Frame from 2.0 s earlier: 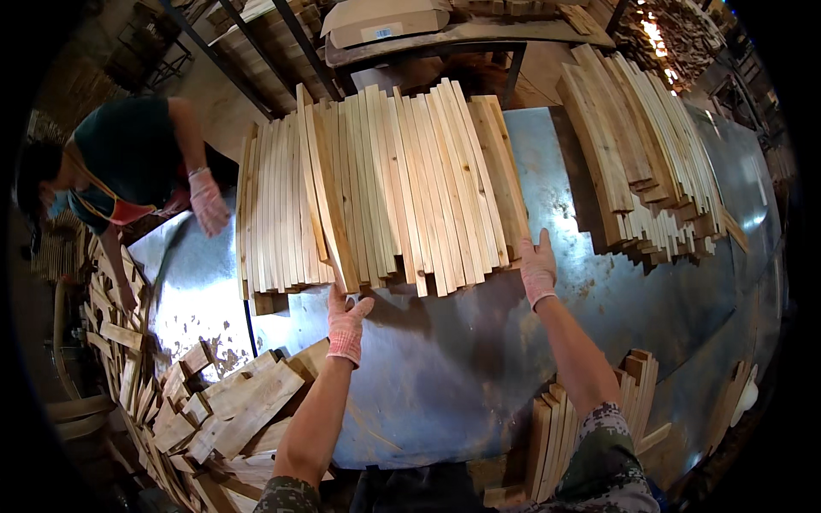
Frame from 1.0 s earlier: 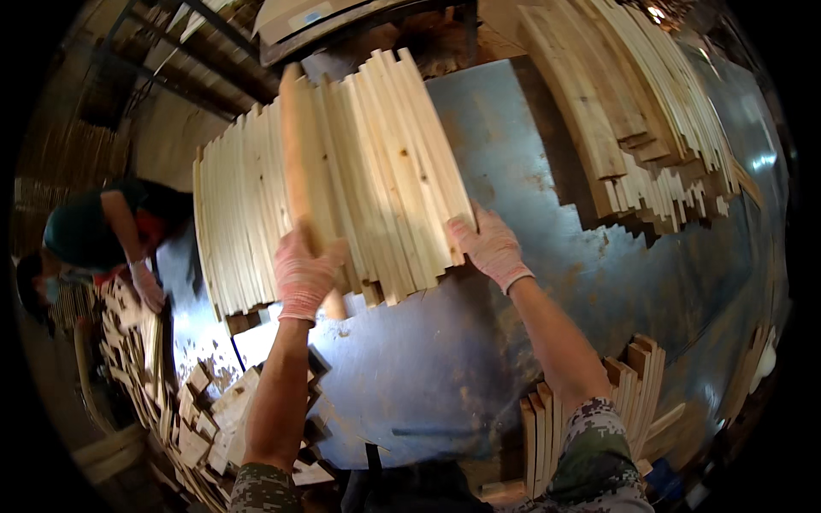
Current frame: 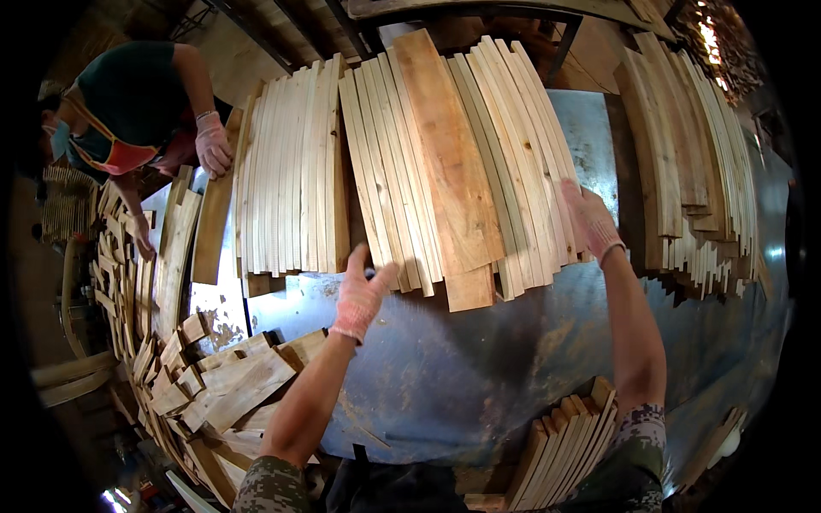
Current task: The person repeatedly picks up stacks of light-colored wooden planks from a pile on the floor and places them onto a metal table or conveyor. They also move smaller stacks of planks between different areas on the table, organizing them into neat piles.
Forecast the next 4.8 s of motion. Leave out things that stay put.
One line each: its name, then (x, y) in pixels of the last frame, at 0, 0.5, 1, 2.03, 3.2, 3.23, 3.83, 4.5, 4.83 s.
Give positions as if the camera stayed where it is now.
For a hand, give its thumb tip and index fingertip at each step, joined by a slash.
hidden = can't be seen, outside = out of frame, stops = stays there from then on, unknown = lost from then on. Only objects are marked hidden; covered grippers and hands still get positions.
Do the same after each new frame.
bundle of pale wooden slats: (462, 173) (455, 247) (437, 394) (457, 346) (426, 329) (418, 329) (434, 384) (435, 393) (422, 387)
pair of wide reddish planks: (446, 167) (446, 167) (446, 167) (390, 368) outside outside hidden hidden hidden
single wooden plank: hidden hidden hidden hidden hidden hidden hidden (436, 429) outside
left hand: (398, 265)/(370, 248) (378, 324)/(352, 286) (351, 457)/(330, 417) (342, 417)/(329, 390) (345, 446)/(336, 423) (345, 448)/(335, 424) (389, 496)/(401, 473) (392, 505)/(395, 477) (405, 506)/(422, 468)
right hand: (565, 181)/(567, 197) (543, 284)/(556, 298) (495, 454)/(506, 449) (365, 438)/(404, 428) outside outside (458, 502)/(483, 483) (475, 357)/(490, 326) outside

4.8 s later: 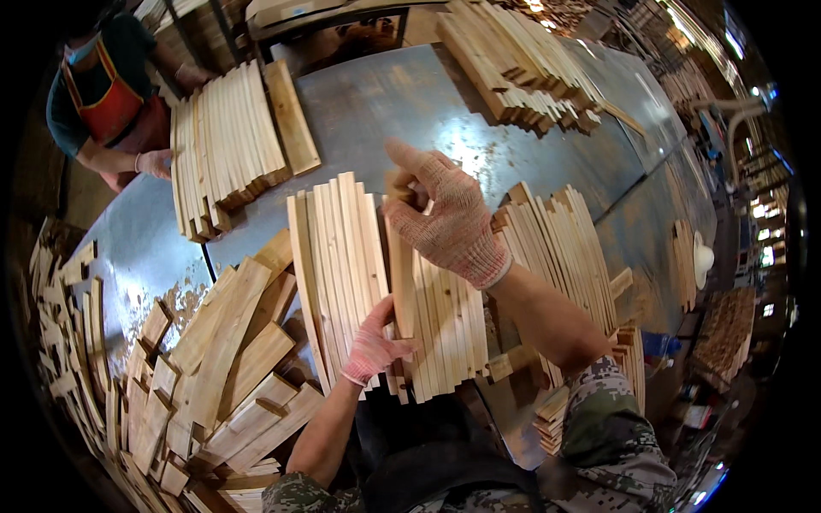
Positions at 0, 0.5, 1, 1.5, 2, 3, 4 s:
bundle of pale wooden slats: (372, 285) (348, 262) (348, 262) (348, 262) (373, 275) (406, 287) (365, 363)
single wooden plank: (402, 263) (532, 347) (589, 431) (589, 403) hidden hidden hidden
left hand: (420, 345)/(404, 297) (512, 400)/(513, 392) (542, 437)/(534, 415) (508, 431)/(501, 418) (306, 330)/(286, 322) (337, 291)/(331, 282) (355, 512)/(325, 484)
right hand: (392, 209)/(395, 140) (532, 387)/(562, 332) (587, 433)/(589, 427) (589, 415)/(610, 401) (537, 362)/(550, 335) (489, 281)/(485, 272) (502, 386)/(502, 383)

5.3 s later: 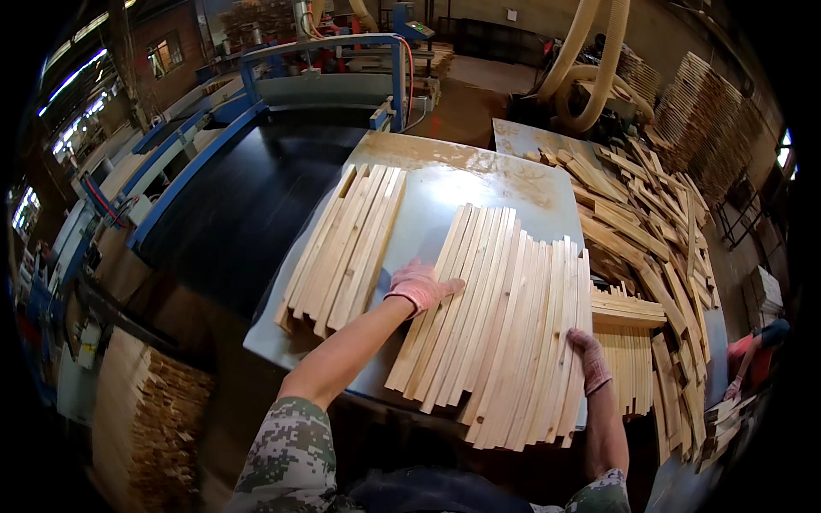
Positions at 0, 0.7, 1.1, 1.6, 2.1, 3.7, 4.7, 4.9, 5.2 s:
bundle of pale wooden slats: (507, 321) (330, 242) (237, 216) (206, 212) (219, 197) (184, 224) stops
small stack of wooden slats: (344, 246) (272, 223) (210, 202) (177, 193) hidden hidden hidden hidden hidden
left hand: (460, 281)/(424, 261) (265, 222)/(253, 208) (203, 207)/(198, 197) (182, 206)/(173, 197) (184, 181)/(186, 176) (204, 473)/(214, 476) (168, 446)/(172, 453) (162, 441)/(168, 451) (167, 447)/(174, 457)
right hand: (573, 333)/(566, 333) (447, 269)/(446, 271) (314, 232)/(319, 233) (239, 210)/(248, 211) (221, 229)/(243, 231) (207, 402)/(215, 398) (162, 364)/(172, 365) (160, 361)/(169, 363) (165, 368)/(174, 370)

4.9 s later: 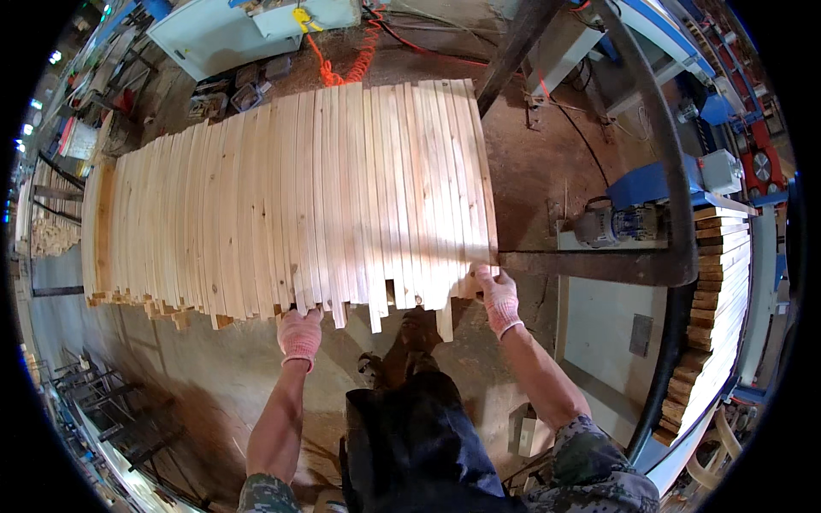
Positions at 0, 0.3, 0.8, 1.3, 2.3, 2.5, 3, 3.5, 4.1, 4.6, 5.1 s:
wide batch of wooden slats: (391, 199) (393, 223) (395, 283) (398, 291) (418, 444) (455, 466) (638, 507) (621, 502) (672, 449) (680, 433) (681, 441)
left hand: (315, 310)/(303, 320) (318, 335)/(310, 342) (315, 378)/(316, 371) (305, 307)/(313, 310) (310, 442)/(321, 433) (321, 452)/(332, 440) outside/(593, 481) (637, 471)/(631, 464) (676, 449)/(694, 421) (669, 450)/(688, 427) (658, 466)/(675, 453)
right hand: (480, 264)/(478, 268) (483, 294)/(480, 297) (493, 350)/(486, 344) (482, 298)/(473, 297) (487, 458)/(485, 444) (510, 490)/(518, 459) outside outside (658, 482)/(655, 475) (676, 459)/(684, 460) (676, 462)/(684, 460)

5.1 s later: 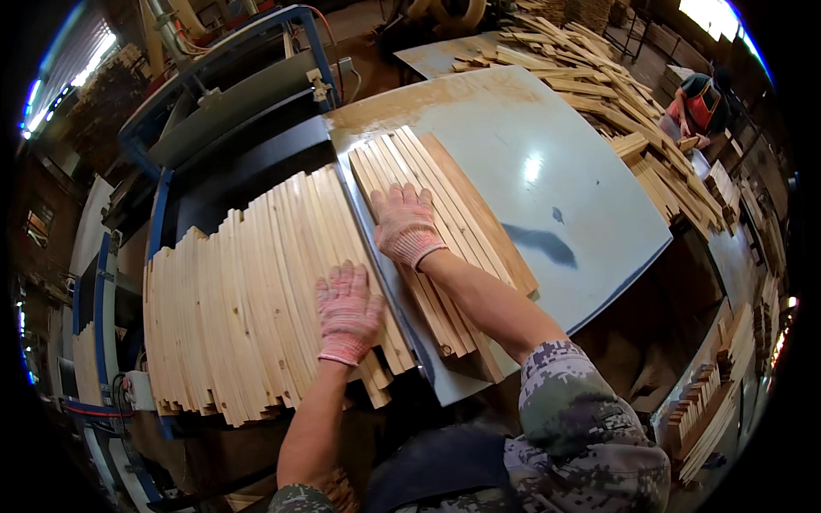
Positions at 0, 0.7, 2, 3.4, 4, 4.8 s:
bundle of pale wooden slats: (224, 314) (206, 329) (196, 277) (196, 277) (196, 277) hidden
wide batch of wooden slats: (333, 276) (318, 288) (295, 229) (295, 229) (295, 229) hidden
narrow bundle of wooden slats: (436, 244) (433, 229) (442, 239) (440, 248) (455, 245) (438, 239)
left hand: (378, 298)/(358, 265) (220, 366)/(194, 355) (164, 390)/(149, 372) (420, 300)/(401, 279) (470, 361)/(441, 307) (447, 284)/(395, 266)
right hand: (384, 223)/(384, 193) (359, 249)/(361, 221) (421, 273)/(420, 235) (486, 231)/(481, 237) (484, 228)/(479, 236) (460, 220)/(468, 229)

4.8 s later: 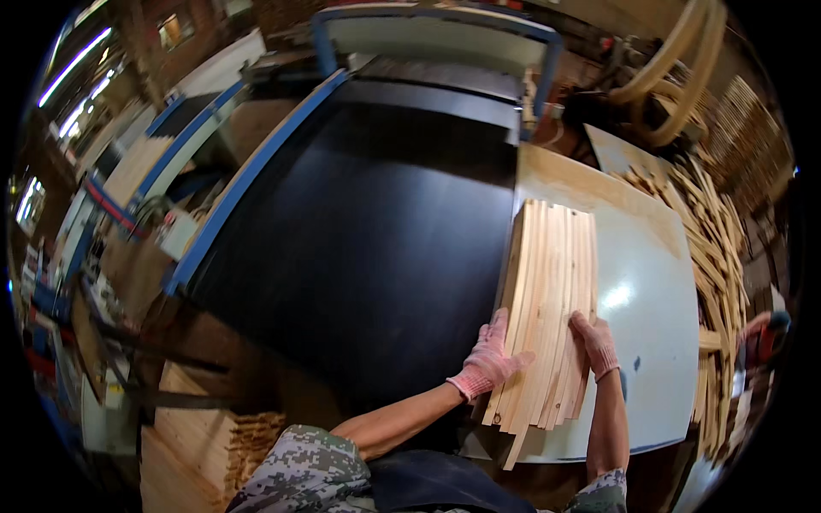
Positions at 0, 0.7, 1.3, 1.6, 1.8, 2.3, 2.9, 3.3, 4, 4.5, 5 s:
narrow bundle of wooden slats: (545, 314) (289, 241) (245, 237) stops
wide batch of knotty wooden slats: hidden hidden (189, 491) (189, 491) (189, 491) (189, 491) (183, 494) (187, 480) (184, 482) outside outside
left hand: (525, 355)/(493, 309) (258, 271)/(239, 240) (311, 499)/(316, 501) outside outside outside outside outside outside outside outside
right hand: (571, 312)/(567, 322) (305, 236)/(325, 244) (295, 297)/(306, 276) (331, 442)/(337, 427) (327, 466)/(329, 463) (228, 490)/(234, 478) (213, 490)/(227, 485) (201, 463)/(217, 460) (178, 444)/(182, 432) (233, 495)/(244, 485) outside/(254, 502)

